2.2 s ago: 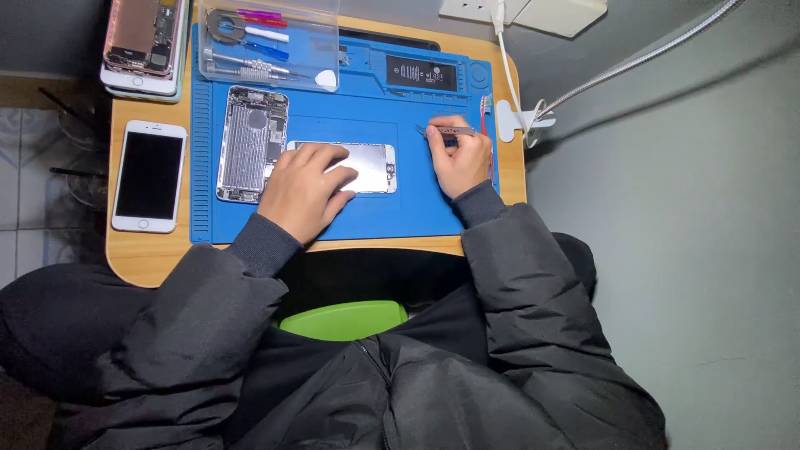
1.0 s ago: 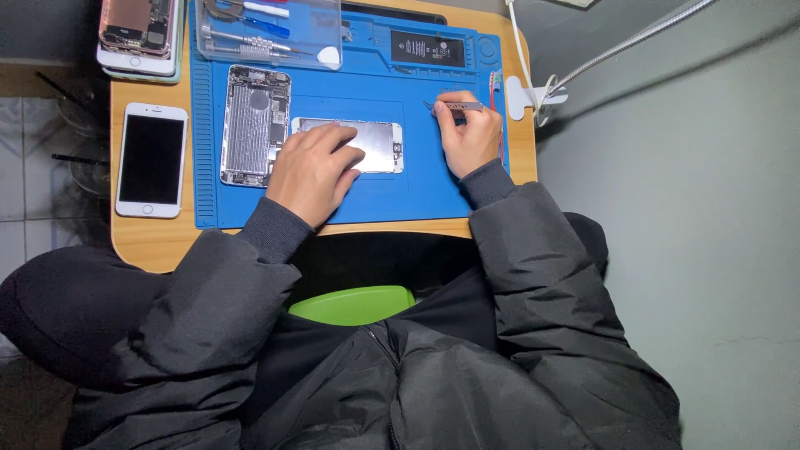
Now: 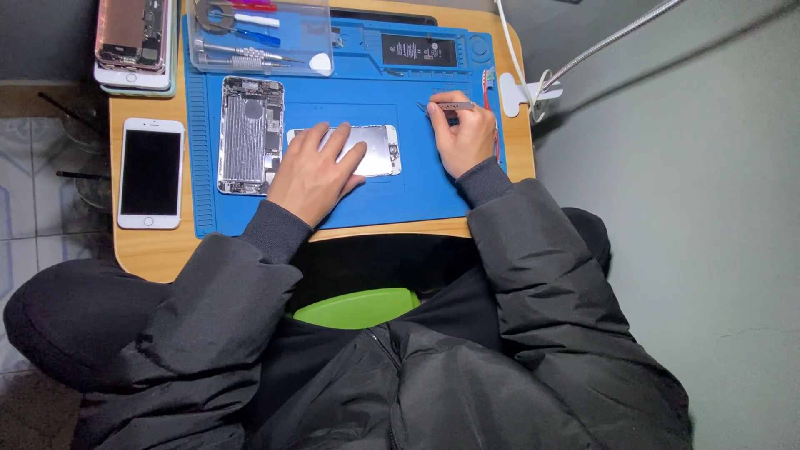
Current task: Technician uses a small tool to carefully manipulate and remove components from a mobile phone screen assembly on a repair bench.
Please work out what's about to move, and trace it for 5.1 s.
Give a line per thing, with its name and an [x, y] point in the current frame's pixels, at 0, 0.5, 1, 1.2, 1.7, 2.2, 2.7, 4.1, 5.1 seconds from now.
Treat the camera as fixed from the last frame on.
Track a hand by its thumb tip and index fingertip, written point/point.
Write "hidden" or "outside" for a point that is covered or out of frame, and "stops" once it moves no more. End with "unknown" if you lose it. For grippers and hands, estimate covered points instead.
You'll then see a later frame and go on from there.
white phone screen assembly: [344, 151] [346, 150] [346, 138] [348, 127] [348, 129] [345, 141] [346, 141] [346, 143] [341, 146]
left hand: [367, 173]/[362, 145] [365, 173]/[364, 149] [361, 137]/[349, 138] [374, 126]/[372, 115] [380, 127]/[380, 122] [378, 135]/[379, 133] [382, 138]/[382, 133] [388, 146]/[383, 139] [391, 145]/[381, 135]

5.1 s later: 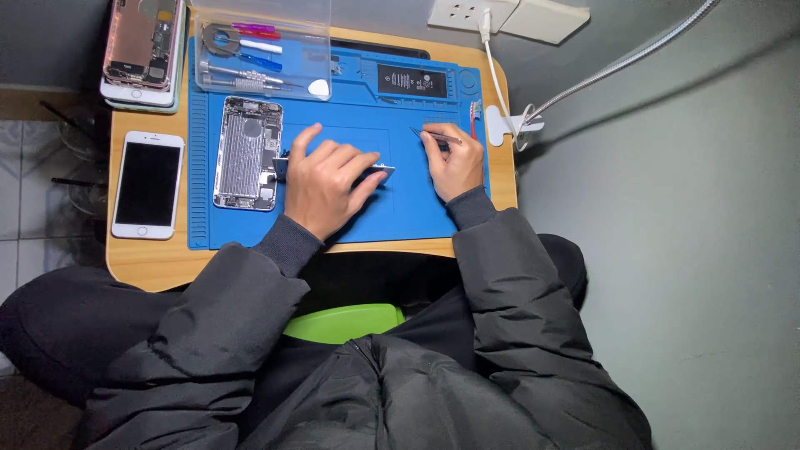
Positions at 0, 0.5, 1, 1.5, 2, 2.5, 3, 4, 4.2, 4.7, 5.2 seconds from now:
right hand: [426, 132]/[422, 129] [426, 132]/[422, 129] [424, 132]/[421, 130] [425, 133]/[422, 131] [425, 132]/[422, 130] [430, 130]/[425, 129] [432, 134]/[427, 132] [414, 142]/[411, 141] stops

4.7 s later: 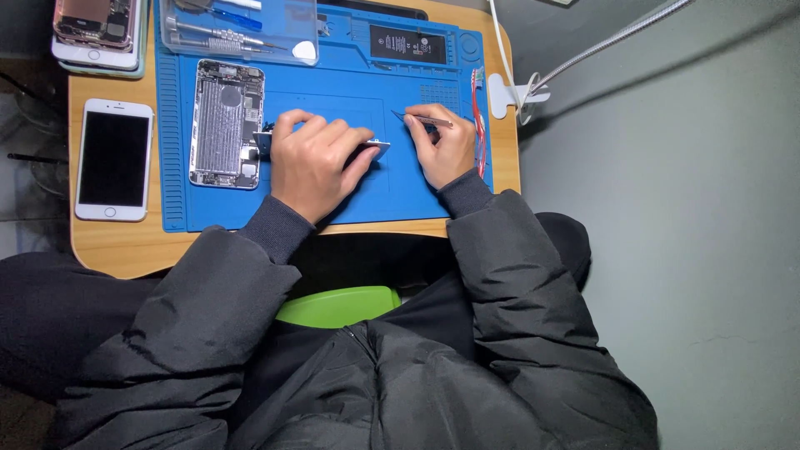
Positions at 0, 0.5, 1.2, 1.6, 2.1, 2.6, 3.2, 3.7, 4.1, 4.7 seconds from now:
curved metal tweezers: [424, 119] [423, 118] [424, 119] [431, 125] [424, 156] stops
right hand: [409, 113]/[406, 112] [410, 113]/[406, 111] [410, 113]/[408, 112] [413, 119]/[410, 116] [404, 150]/[398, 150] stops

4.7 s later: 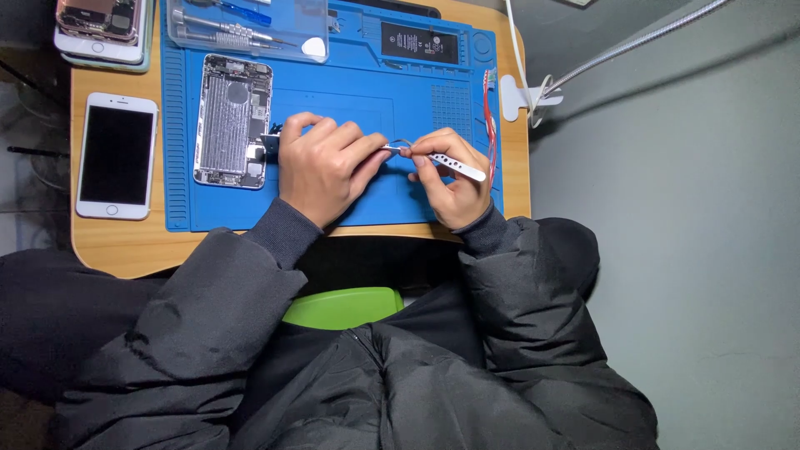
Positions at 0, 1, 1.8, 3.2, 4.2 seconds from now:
right hand: [417, 151]/[412, 152] [416, 152]/[412, 152] [414, 152]/[411, 152] [465, 106]/[467, 83] [345, 17]/[352, 26]

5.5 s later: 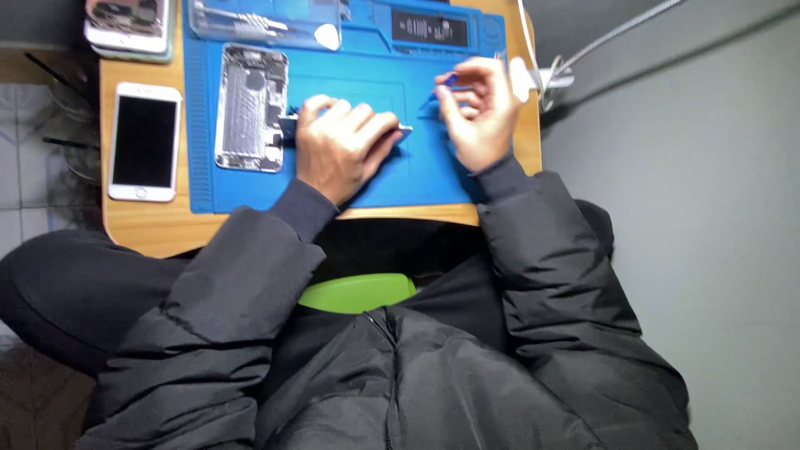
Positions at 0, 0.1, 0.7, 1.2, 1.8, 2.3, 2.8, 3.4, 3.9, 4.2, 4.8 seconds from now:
blue-handled screwdriver: [438, 90] [429, 97] [417, 96] [441, 96] [433, 108] [429, 109] [416, 106] stops
right hand: [439, 87]/[458, 73] [425, 96]/[439, 85] [414, 111]/[426, 76] [425, 108]/[465, 81] [415, 116]/[457, 90] [411, 117]/[454, 92] [410, 105]/[430, 99] [414, 95]/[424, 89] stops

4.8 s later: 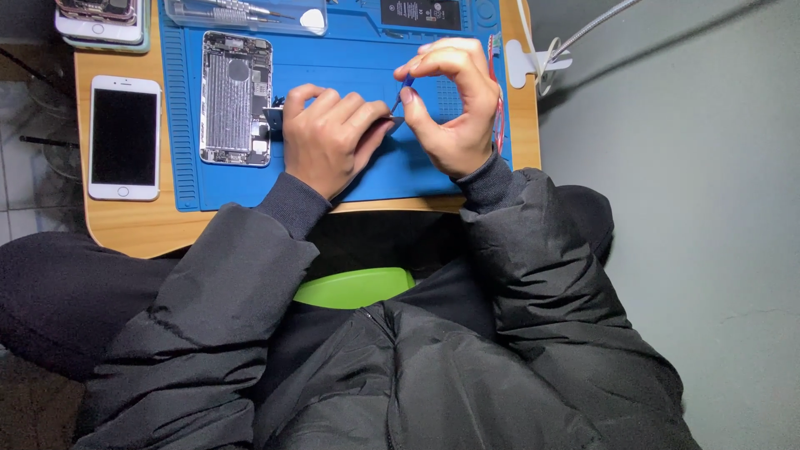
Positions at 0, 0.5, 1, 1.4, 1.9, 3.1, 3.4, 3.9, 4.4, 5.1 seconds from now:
blue-handled screwdriver: [402, 94] [403, 93] [405, 92] [404, 92] [405, 92] [489, 54] [485, 54] [472, 58] [461, 61] [423, 44]
left hand: [393, 114]/[382, 114] [392, 114]/[382, 115] [394, 114]/[384, 112] [393, 114]/[384, 113] [392, 115]/[383, 112] [375, 108]/[384, 123] [376, 145]/[376, 134] [357, 143]/[359, 115] [346, 139]/[349, 114] [354, 135]/[357, 113]
right hand: [407, 85]/[413, 76] [402, 79]/[414, 80] [403, 79]/[414, 80] [399, 82]/[409, 75] [400, 80]/[414, 77] [478, 46]/[492, 46] [473, 49]/[488, 48] [466, 52]/[476, 53] [458, 55]/[469, 57] [426, 44]/[438, 46]

